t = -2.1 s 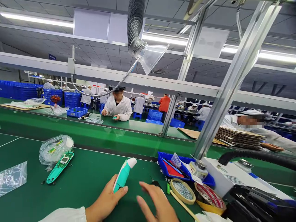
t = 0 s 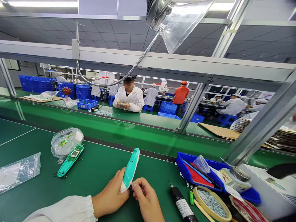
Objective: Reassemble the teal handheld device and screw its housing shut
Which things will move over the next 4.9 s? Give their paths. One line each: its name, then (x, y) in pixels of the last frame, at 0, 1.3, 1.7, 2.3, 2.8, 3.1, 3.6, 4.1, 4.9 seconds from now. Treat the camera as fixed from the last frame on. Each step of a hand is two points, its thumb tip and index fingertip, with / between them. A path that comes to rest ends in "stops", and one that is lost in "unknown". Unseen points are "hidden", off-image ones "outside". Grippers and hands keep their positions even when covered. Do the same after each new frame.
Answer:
teal handheld device body: (131, 168) (128, 172) (130, 175) (134, 181) (133, 177) (130, 166) (126, 164) (123, 161) (140, 184)
white front cover with display window: (136, 166) (134, 172) (137, 175) (142, 180) (136, 193) (139, 190) (142, 187) (146, 183) (149, 213)
white probe cap: (124, 187) (121, 189) (123, 193) (125, 199) (131, 198) (128, 188) (125, 185) (121, 181) (122, 195)
left hand: (129, 191)/(133, 173) (128, 192)/(127, 173) unknown

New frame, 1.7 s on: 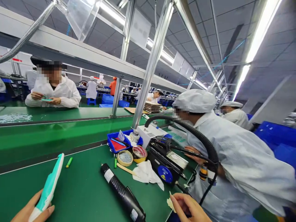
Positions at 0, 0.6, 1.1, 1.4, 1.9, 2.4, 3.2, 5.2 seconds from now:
teal handheld device body: (55, 179) (58, 183) (53, 181) (49, 171) (42, 173) (40, 171) (59, 184) (58, 180)
white front cover with display window: (57, 176) (60, 178) (44, 200) (47, 195) (53, 187) (57, 180) (35, 219) (35, 219)
white probe cap: (44, 207) (44, 213) (49, 206) (45, 199) (41, 198) (40, 196) (31, 216) (20, 219)

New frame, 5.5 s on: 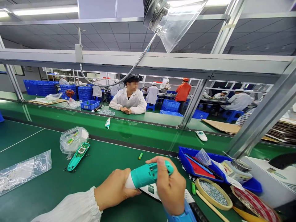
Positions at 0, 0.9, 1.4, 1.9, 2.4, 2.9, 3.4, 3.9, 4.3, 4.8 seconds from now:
teal handheld device body: (149, 173) (149, 177) (153, 192) (174, 180) (163, 189) (153, 192) (151, 183) (128, 179) (119, 184) (120, 194)
white probe cap: (129, 181) (131, 194) (131, 214) outside (132, 219) outside (131, 201) (123, 154) (125, 157) (131, 167)
left hand: (140, 192)/(134, 184) (144, 194)/(141, 205) (145, 217)/outside outside outside outside (147, 206)/(136, 205) (125, 163)/(131, 166) (127, 165)/(127, 170) (134, 178)/(132, 182)
right hand: (159, 160)/(149, 163) (162, 156)/(153, 162) (167, 162)/(158, 170) (196, 151)/(182, 156) (177, 161)/(162, 169) (162, 158)/(151, 170) (163, 164)/(151, 167) (135, 198)/(123, 188) (138, 181)/(133, 173) (134, 179)/(129, 174)

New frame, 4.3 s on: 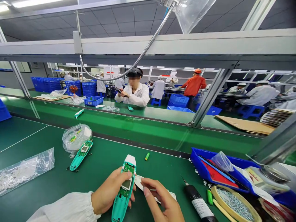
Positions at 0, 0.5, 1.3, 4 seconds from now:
teal handheld device body: (124, 192) (125, 204) (130, 210) (144, 221)
white front cover with display window: (155, 191) (155, 191) (145, 182) (143, 176)
white probe cap: (130, 160) (137, 172) (144, 196) (162, 221)
left hand: (132, 170)/(133, 175) (141, 185)/(138, 188) outside/(139, 202) outside
right hand: (145, 190)/(140, 180) (141, 187)/(135, 180) (151, 191)/(148, 171) unknown

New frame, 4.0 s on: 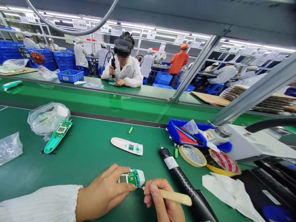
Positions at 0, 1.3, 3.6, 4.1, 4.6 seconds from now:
left hand: (124, 192)/(136, 189) (124, 189)/(135, 188) (123, 189)/(131, 179) (124, 188)/(129, 180) (124, 190)/(133, 176)

